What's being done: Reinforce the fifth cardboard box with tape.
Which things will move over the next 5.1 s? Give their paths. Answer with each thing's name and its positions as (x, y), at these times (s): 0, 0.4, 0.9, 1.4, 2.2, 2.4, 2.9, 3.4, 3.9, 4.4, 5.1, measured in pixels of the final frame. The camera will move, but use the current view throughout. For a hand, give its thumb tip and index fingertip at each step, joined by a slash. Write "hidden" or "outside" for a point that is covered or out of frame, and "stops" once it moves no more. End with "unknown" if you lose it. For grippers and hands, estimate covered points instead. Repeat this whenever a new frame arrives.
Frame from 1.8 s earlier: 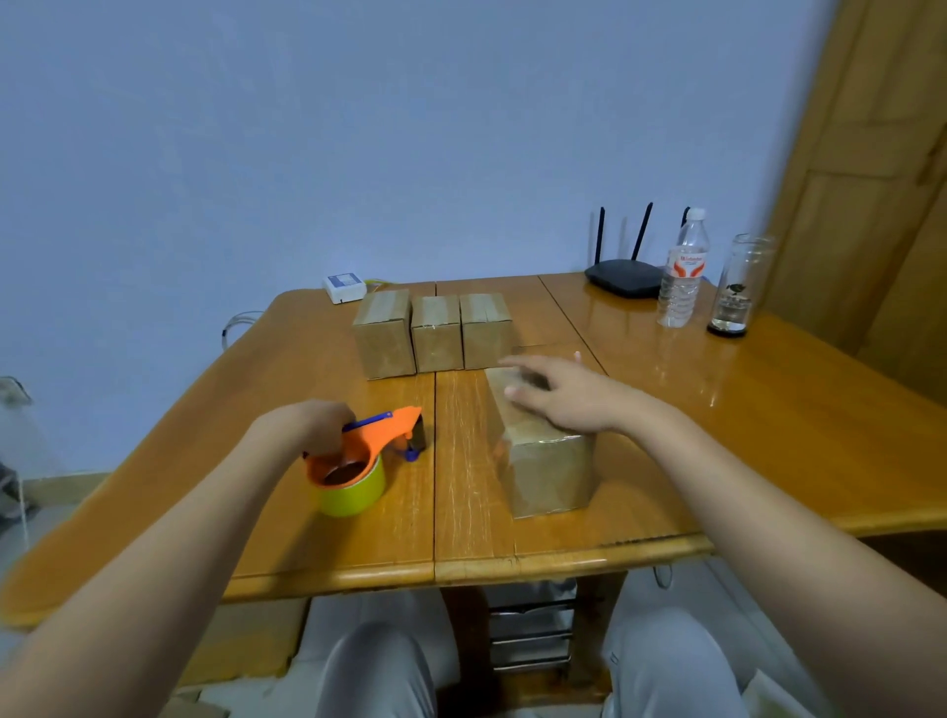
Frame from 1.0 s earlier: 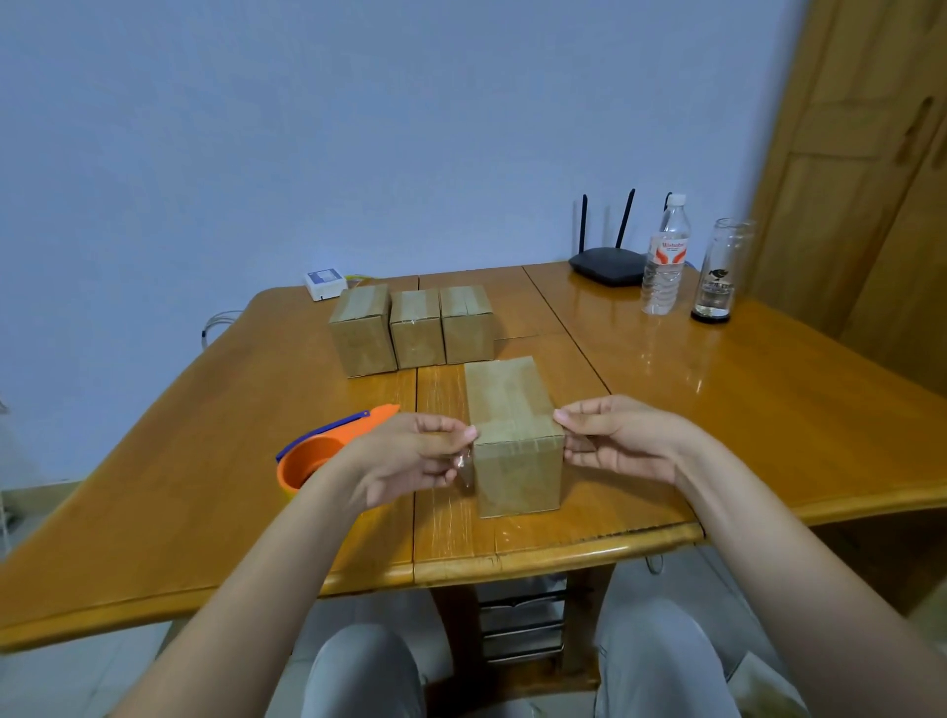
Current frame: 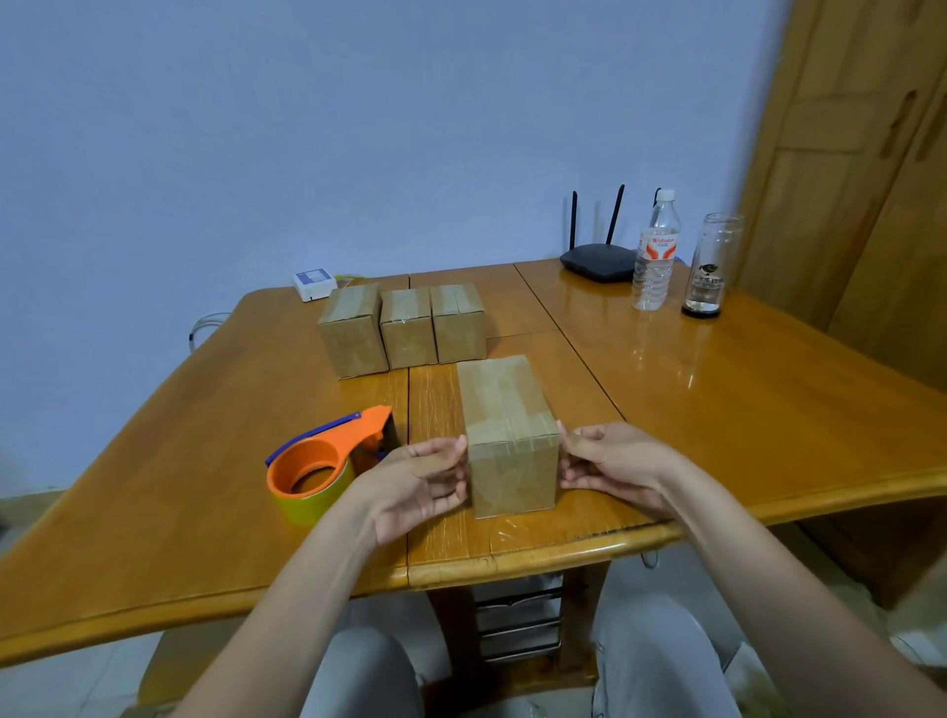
brown cardboard box: (507, 435) (507, 435) (506, 434) (501, 436) (502, 435) (501, 435) (491, 425) stops
left hand: (470, 448)/(480, 446) (461, 442)/(464, 429) (470, 430)/(467, 417) (466, 447)/(479, 414) (475, 460)/(476, 420) (479, 457)/(476, 422) (473, 437)/(469, 408) (471, 439)/(471, 410) (469, 437)/(471, 409) (457, 412)/(473, 406) (482, 434)/(469, 418)
right hand: (552, 433)/(553, 459) (554, 434)/(545, 431) (534, 424)/(527, 384) (544, 428)/(515, 394) (544, 454)/(523, 410) (537, 455)/(526, 416) (519, 436)/(512, 398) (528, 433)/(512, 396) (527, 435)/(513, 397) (528, 436)/(513, 406) (509, 423)/(513, 403)

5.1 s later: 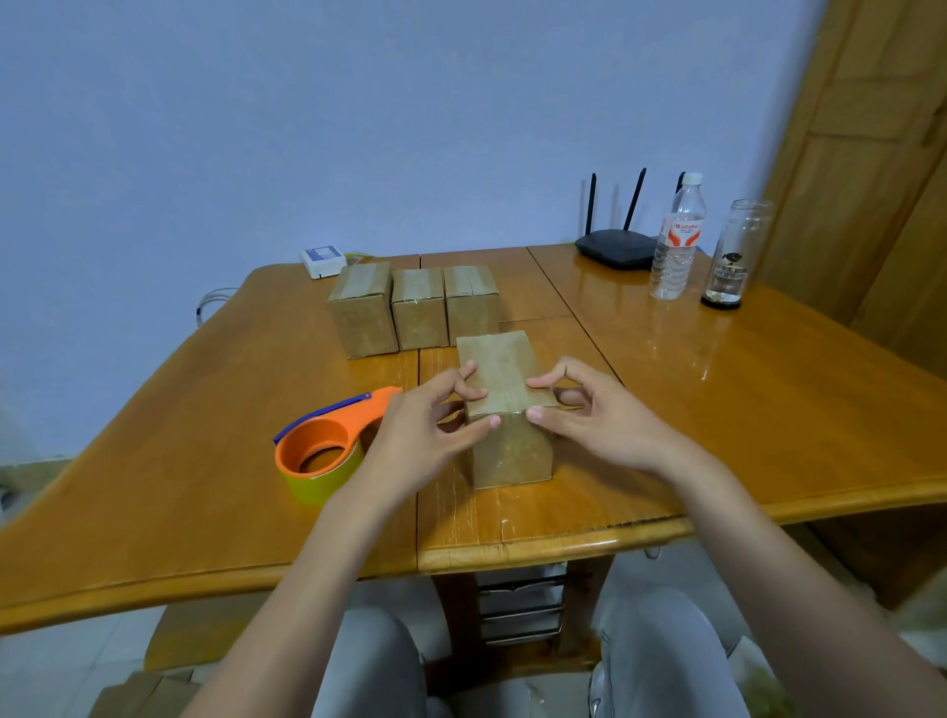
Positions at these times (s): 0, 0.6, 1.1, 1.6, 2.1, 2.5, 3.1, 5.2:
brown cardboard box: (507, 410) (506, 410) (507, 410) (507, 411) (515, 377) (516, 382) (514, 402) (516, 401)
orange tape dispenser with yellow-green roll: (331, 443) (331, 443) (331, 443) (331, 443) (331, 443) (331, 443) (331, 443) (321, 420)
left hand: (497, 420)/(483, 403) (502, 417)/(480, 404) (488, 406)/(478, 383) (486, 415)/(487, 401) (467, 406)/(464, 386) (503, 402)/(493, 366) (488, 405)/(482, 398) (323, 426)/(325, 418)
right hand: (526, 410)/(529, 389) (529, 405)/(538, 398) (538, 399)/(537, 403) (568, 388)/(554, 365) (539, 372)/(528, 384) (521, 357)/(548, 330) (517, 370)/(524, 341) (507, 315)/(518, 317)

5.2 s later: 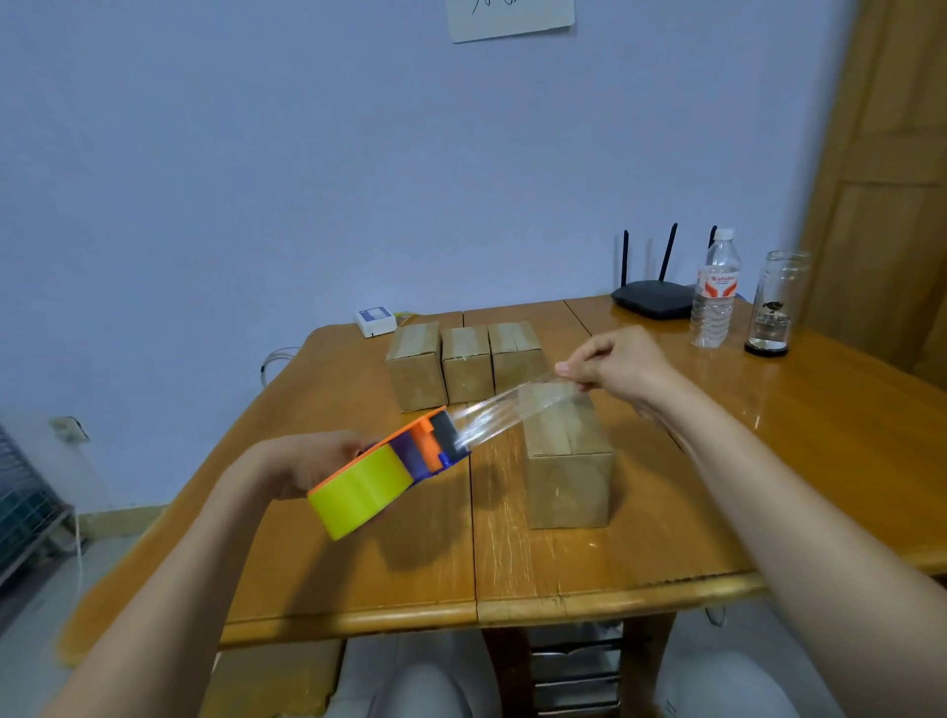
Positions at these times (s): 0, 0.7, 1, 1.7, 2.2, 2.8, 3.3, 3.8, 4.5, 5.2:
orange tape dispenser with yellow-green roll: (386, 472) (399, 446) (408, 446) (442, 458) (442, 465) (452, 489) (458, 484) (447, 487) (414, 491) (468, 460)
left hand: (386, 478)/(385, 470) (385, 444)/(394, 444) (400, 434)/(408, 428) (404, 445)/(439, 423) (408, 452)/(440, 426) (430, 493)/(453, 457) (441, 494)/(458, 453) (415, 494)/(446, 455) (383, 494)/(416, 453) (458, 415)/(493, 405)
right hand: (554, 373)/(565, 374) (612, 427)/(597, 423) (632, 441)/(607, 427) (650, 443)/(646, 434) (643, 449)/(643, 448) (622, 468)/(624, 469) (641, 383)/(640, 385) (522, 499)/(526, 419) stops

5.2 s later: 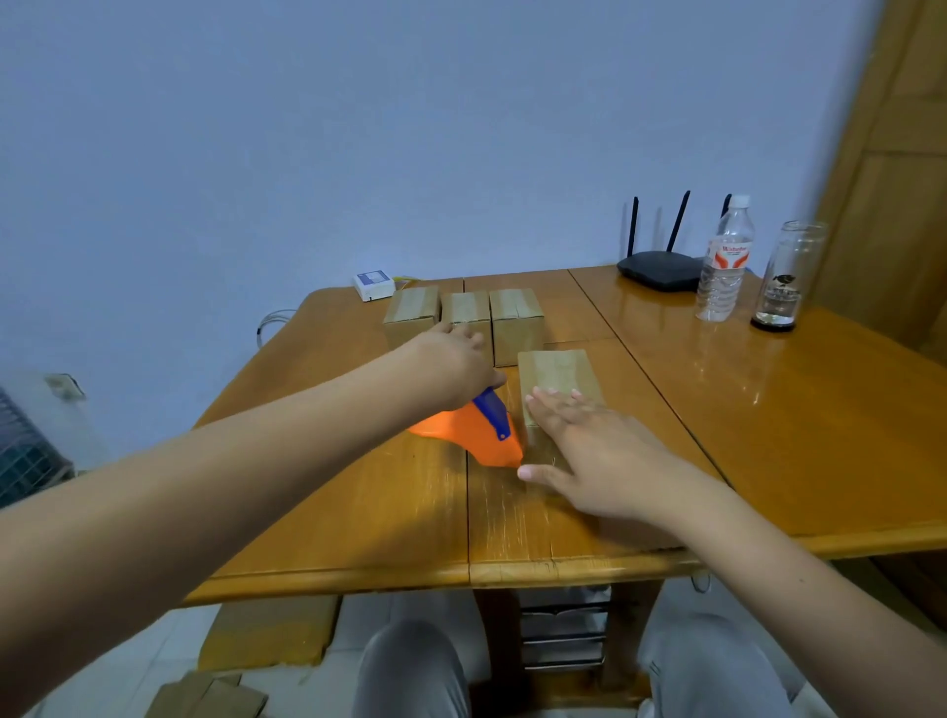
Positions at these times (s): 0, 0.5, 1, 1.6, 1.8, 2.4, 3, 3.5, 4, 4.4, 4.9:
orange tape dispenser with yellow-green roll: (465, 423) (454, 439) (443, 455) (411, 451) stops
right hand: (513, 462)/(523, 383) (512, 466)/(522, 390) (513, 462)/(523, 382) (539, 410)/(527, 386) (584, 373)/(566, 362) (565, 404)/(581, 365) (569, 401)/(583, 362) (606, 388)/(582, 368) (623, 427)/(599, 379) (609, 439)/(590, 390) (610, 442)/(589, 388)

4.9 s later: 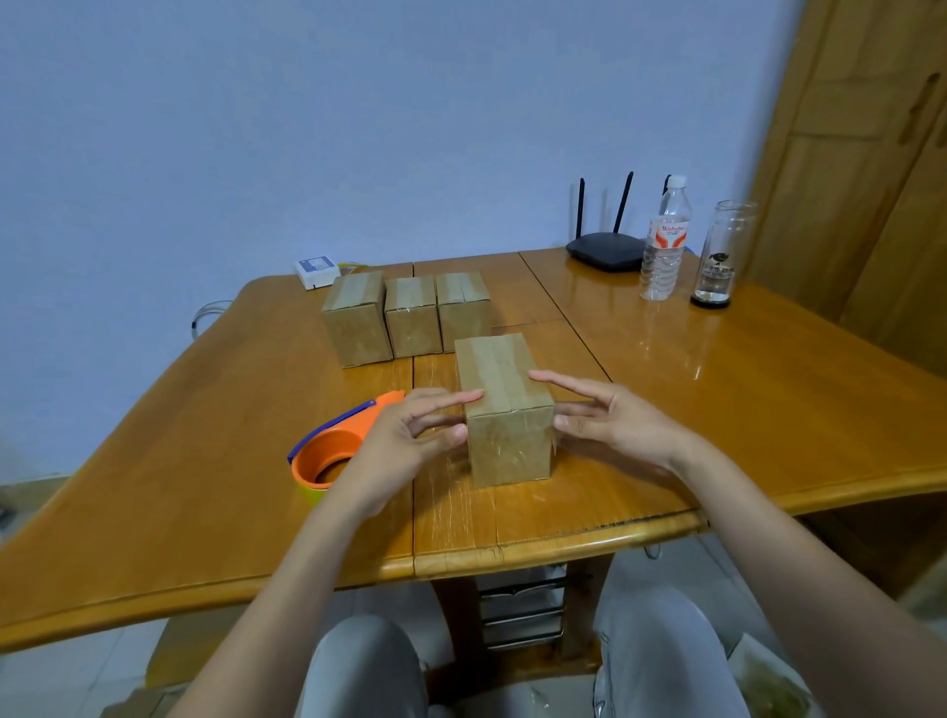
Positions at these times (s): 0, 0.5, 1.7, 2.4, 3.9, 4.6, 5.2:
left hand: (469, 426)/(479, 388) (476, 431)/(478, 386) (499, 436)/(479, 395) (502, 435)/(478, 397) (485, 421)/(477, 403) (501, 416)/(474, 401) (519, 421)/(474, 402)
right hand: (552, 424)/(531, 370) (545, 433)/(531, 372) (517, 443)/(529, 382) (504, 438)/(525, 378) (534, 418)/(530, 385) (524, 414)/(530, 387) (507, 421)/(531, 387)

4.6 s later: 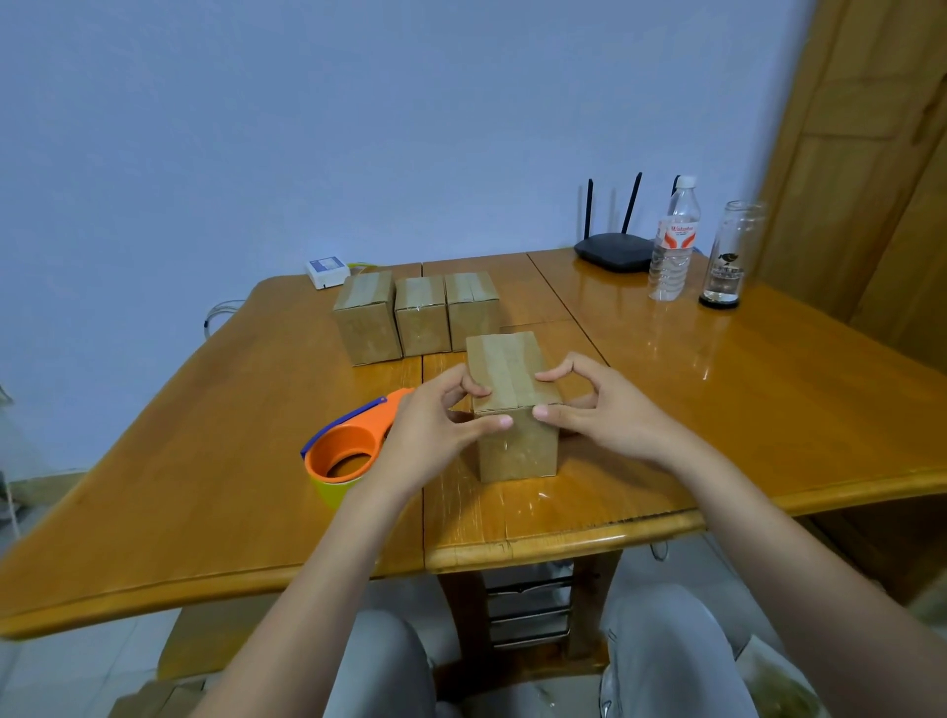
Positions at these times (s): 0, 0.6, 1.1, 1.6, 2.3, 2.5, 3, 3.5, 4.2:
left hand: (510, 413)/(484, 397) (529, 417)/(484, 399) (504, 409)/(485, 403) (504, 397)/(484, 406) (485, 393)/(488, 401) (482, 388)/(496, 383) (471, 354)/(467, 348) (488, 390)/(479, 397) (484, 376)/(481, 385)
right hand: (534, 411)/(540, 384) (516, 418)/(541, 384) (538, 412)/(539, 390) (529, 395)/(537, 393) (546, 378)/(545, 349) (517, 371)/(554, 388) (548, 421)/(556, 357) (539, 349)/(541, 364) (545, 380)/(530, 369)

